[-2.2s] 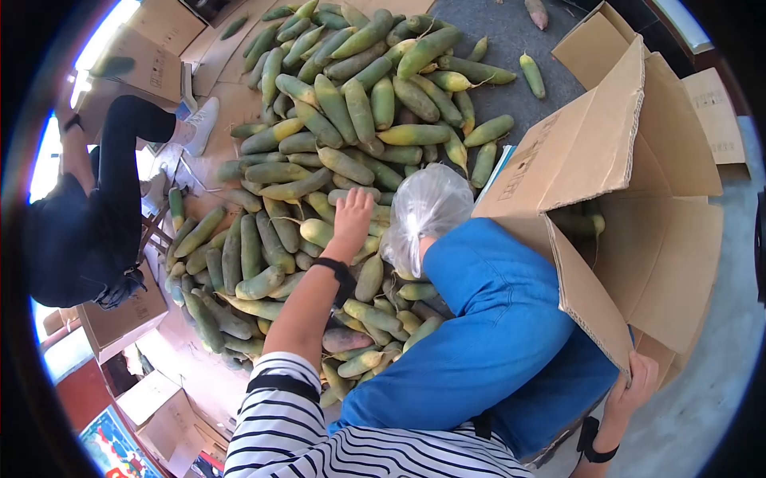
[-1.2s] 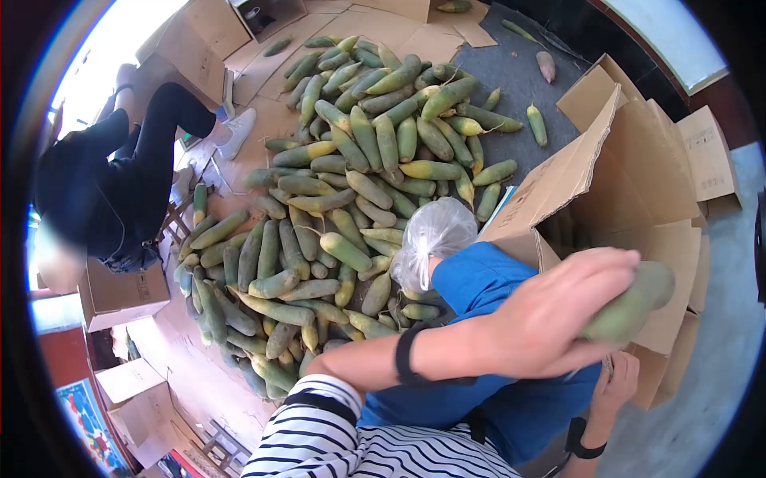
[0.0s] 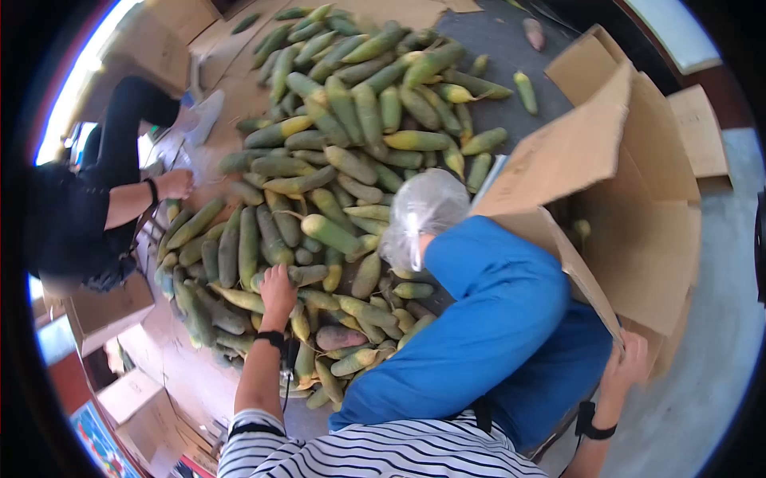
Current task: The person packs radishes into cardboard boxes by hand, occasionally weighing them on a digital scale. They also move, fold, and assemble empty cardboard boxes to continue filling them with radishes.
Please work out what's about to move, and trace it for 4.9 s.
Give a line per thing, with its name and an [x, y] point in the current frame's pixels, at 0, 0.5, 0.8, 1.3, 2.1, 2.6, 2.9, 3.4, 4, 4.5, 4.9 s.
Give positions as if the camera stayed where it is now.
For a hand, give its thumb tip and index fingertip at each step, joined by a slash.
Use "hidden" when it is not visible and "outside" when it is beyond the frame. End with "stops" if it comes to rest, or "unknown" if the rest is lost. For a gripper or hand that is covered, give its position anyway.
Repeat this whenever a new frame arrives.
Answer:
plump pale green radish: [270, 280] [443, 249] [667, 251] hidden hidden hidden hidden hidden hidden hidden hidden
green radish with yellow tip: [330, 233] [330, 233] [330, 233] [330, 233] [330, 233] [330, 233] [330, 233] [330, 233] [326, 233] [342, 237] [323, 184]
left hand: [291, 286]/[284, 268] [482, 318]/[393, 200] [646, 266]/[643, 199] [512, 345]/[546, 313] unknown
right hand: [618, 340]/[623, 333] [607, 346]/[621, 338] [610, 349]/[623, 340] [613, 352]/[625, 348] [591, 366]/[619, 352] [593, 366]/[620, 352] [595, 367]/[615, 353] [610, 349]/[624, 333] [609, 337]/[624, 326] [609, 335]/[622, 324] [609, 342]/[626, 329]

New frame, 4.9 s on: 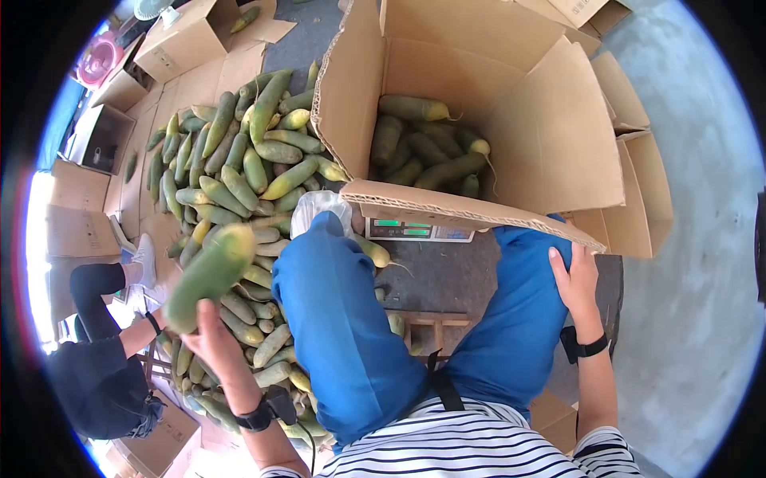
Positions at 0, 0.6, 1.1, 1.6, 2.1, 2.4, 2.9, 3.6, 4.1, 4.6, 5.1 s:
open cardboard box with torn flap edge: [461, 131] [461, 131] [461, 131] [461, 131] [461, 131] [461, 131] [461, 131] [461, 131] [464, 111] [460, 113] [517, 180]
brown cardboard box: [554, 421] [554, 421] [554, 421] [554, 421] [547, 445] [542, 440] [513, 461] [549, 443] stops
green radish with yellow tip: [211, 277] [414, 127] [414, 127] [414, 127] [414, 127] [414, 127] [414, 127] [414, 127] [414, 127] [413, 125] [459, 159]
left hand: [200, 300]/[184, 287] [344, 297]/[328, 265] [334, 290]/[312, 267] [329, 289]/[305, 270] [337, 276]/[320, 248] [341, 272]/[323, 245] [348, 272]/[336, 241] [336, 82]/[300, 80] [343, 71]/[335, 85] [346, 79]/[330, 95] [482, 138]/[463, 145]
right hand: [554, 251]/[570, 224] [558, 255]/[575, 231] [560, 272]/[577, 243] [548, 341]/[548, 326] [508, 398]/[508, 396] [505, 411]/[504, 410] [471, 445]/[471, 445] [604, 351]/[599, 345] outside [586, 135]/[586, 140] [637, 226]/[637, 239]

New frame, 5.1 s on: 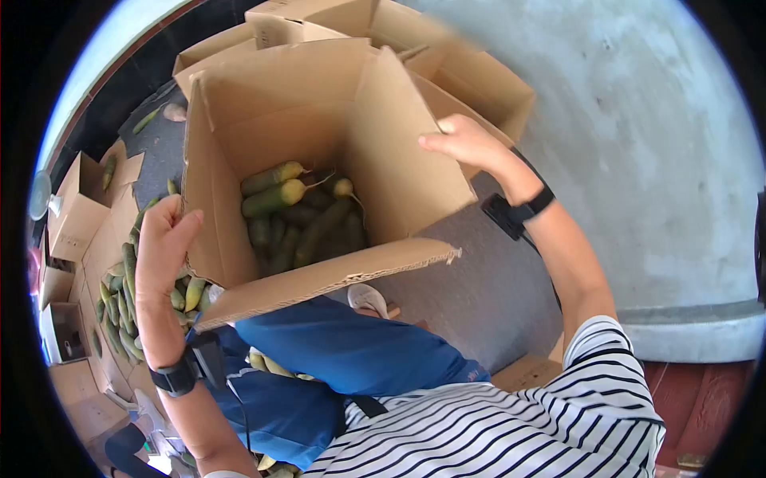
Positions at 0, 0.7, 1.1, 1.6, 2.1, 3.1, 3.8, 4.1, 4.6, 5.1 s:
open cardboard box with torn flap edge: [311, 185] [557, 323] [542, 313] [542, 313] [542, 313] [542, 313] [542, 313] [542, 313] [542, 313] hidden
open cardboard box with printed symbols: [473, 96] [473, 96] [473, 96] [465, 125] [428, 185] [243, 164] [253, 162] stops
left hand: [196, 214]/[187, 229] [539, 326]/[529, 325] [399, 302]/[387, 303] [228, 362]/[200, 347] [224, 369]/[197, 356] [222, 381]/[195, 370] [219, 371]/[195, 362] [236, 380]/[211, 371] [307, 449]/[300, 448] outside
right hand: [420, 142]/[443, 150] [599, 344]/[602, 347] [563, 189]/[568, 176] [469, 169]/[476, 165] [507, 175]/[528, 180] [313, 264]/[298, 253] outside unknown

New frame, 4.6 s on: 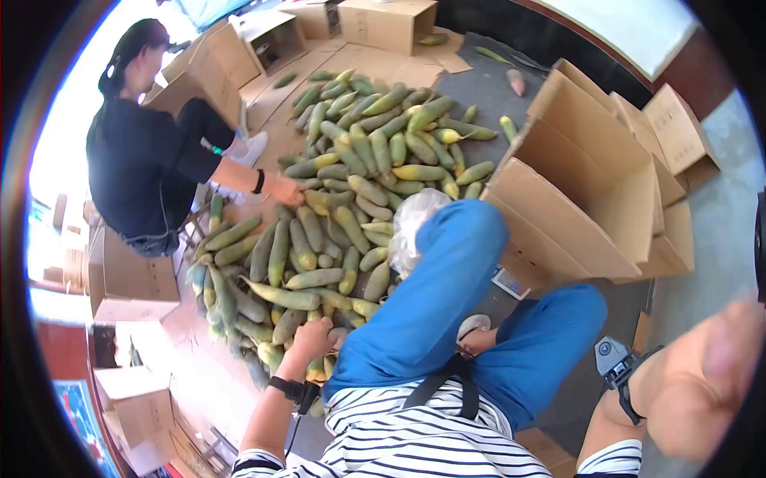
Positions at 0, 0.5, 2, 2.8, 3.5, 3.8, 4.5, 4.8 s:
dark green radish: [299, 347] [272, 353] [459, 172] hidden hidden hidden hidden hidden
left hand: [334, 337]/[328, 328] [266, 335]/[255, 327] [457, 248]/[460, 224] [463, 295]/[478, 260] [462, 302]/[478, 263] [382, 266]/[379, 248] [280, 345]/[270, 338] [288, 338]/[277, 329]
right hand: [695, 436]/[724, 393] [448, 242]/[450, 224] [489, 224]/[522, 187] [575, 229]/[569, 206] [553, 217]/[555, 208] [560, 212]/[560, 194] [443, 244]/[437, 214] [440, 240]/[434, 212]

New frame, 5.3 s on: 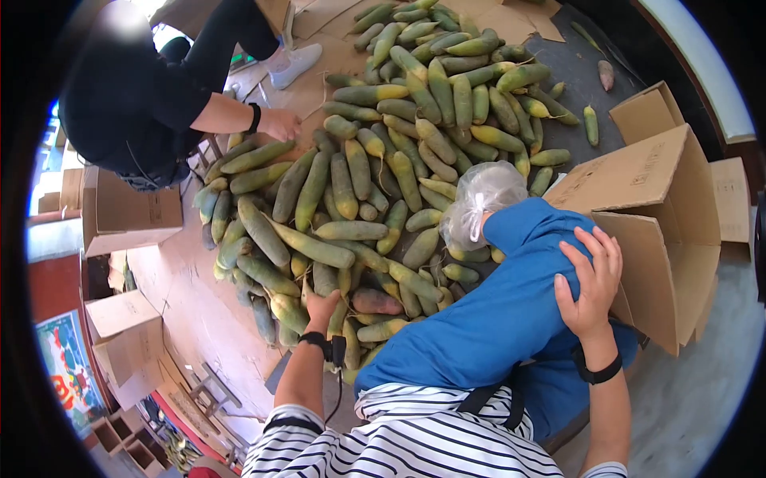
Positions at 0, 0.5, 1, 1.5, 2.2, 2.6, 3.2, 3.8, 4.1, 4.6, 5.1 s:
thick grey-green radish: [323, 280] [436, 236] hidden hidden hidden hidden hidden hidden hidden hidden hidden
long grey-green radish: [263, 232] [263, 232] [263, 232] [263, 232] [263, 232] [260, 227] [264, 230] [320, 263] [569, 210] hidden hidden
left hand: [337, 294]/[322, 293] [425, 284]/[415, 258] [692, 262]/[694, 234] [656, 271]/[656, 262] [608, 206]/[614, 186] [287, 246]/[266, 254] [286, 247]/[280, 258] [316, 276]/[326, 280] [534, 295]/[522, 240] [711, 272]/[706, 249] [667, 282]/[678, 257]
right hand: [561, 276]/[567, 245] [569, 284]/[579, 260] [562, 290]/[577, 263] [575, 290]/[585, 259] [577, 288]/[585, 259] [571, 280]/[574, 250] [565, 272]/[568, 243] [569, 276]/[574, 249] [572, 281]/[581, 257] [581, 285]/[590, 259] [580, 278]/[584, 259]

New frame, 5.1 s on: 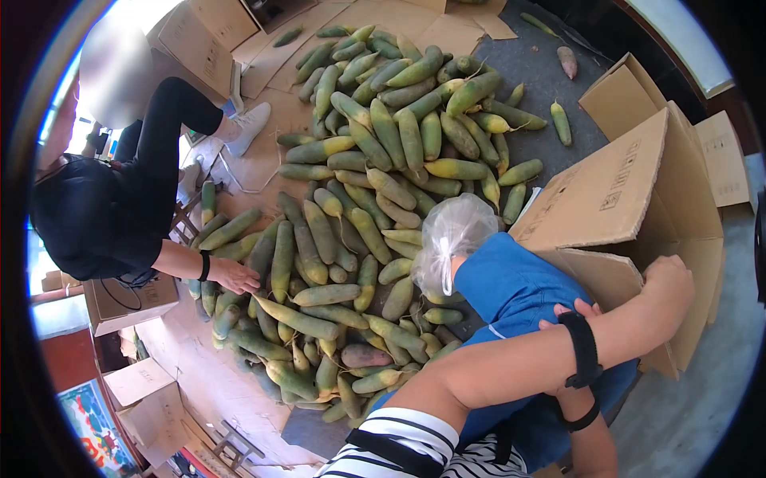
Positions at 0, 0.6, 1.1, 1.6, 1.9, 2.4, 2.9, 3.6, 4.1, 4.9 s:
long tapered light green radish: [299, 320] [299, 320] [299, 320] [294, 317] [311, 321] [590, 316] [684, 318] hidden hidden hidden
dusty green radish: [257, 345] [257, 345] [257, 345] [257, 345] [257, 345] [257, 345] [257, 345] [257, 345] [249, 342] [258, 328]
left hand: [655, 316]/[667, 283] [655, 329]/[668, 307] [434, 282]/[435, 265] [320, 316]/[319, 324] [325, 322]/[330, 327] [515, 357]/[517, 288] [661, 300]/[672, 277] [664, 316]/[672, 297] [264, 340]/[252, 337] [274, 332]/[258, 335]
right hand: [538, 345]/[543, 321] [537, 341]/[547, 320] [551, 352]/[547, 323] [547, 353]/[546, 325] [546, 353]/[542, 325] [550, 355]/[549, 328] [546, 351]/[560, 319] [546, 362]/[555, 323] [548, 357]/[545, 328] [536, 353]/[534, 324]

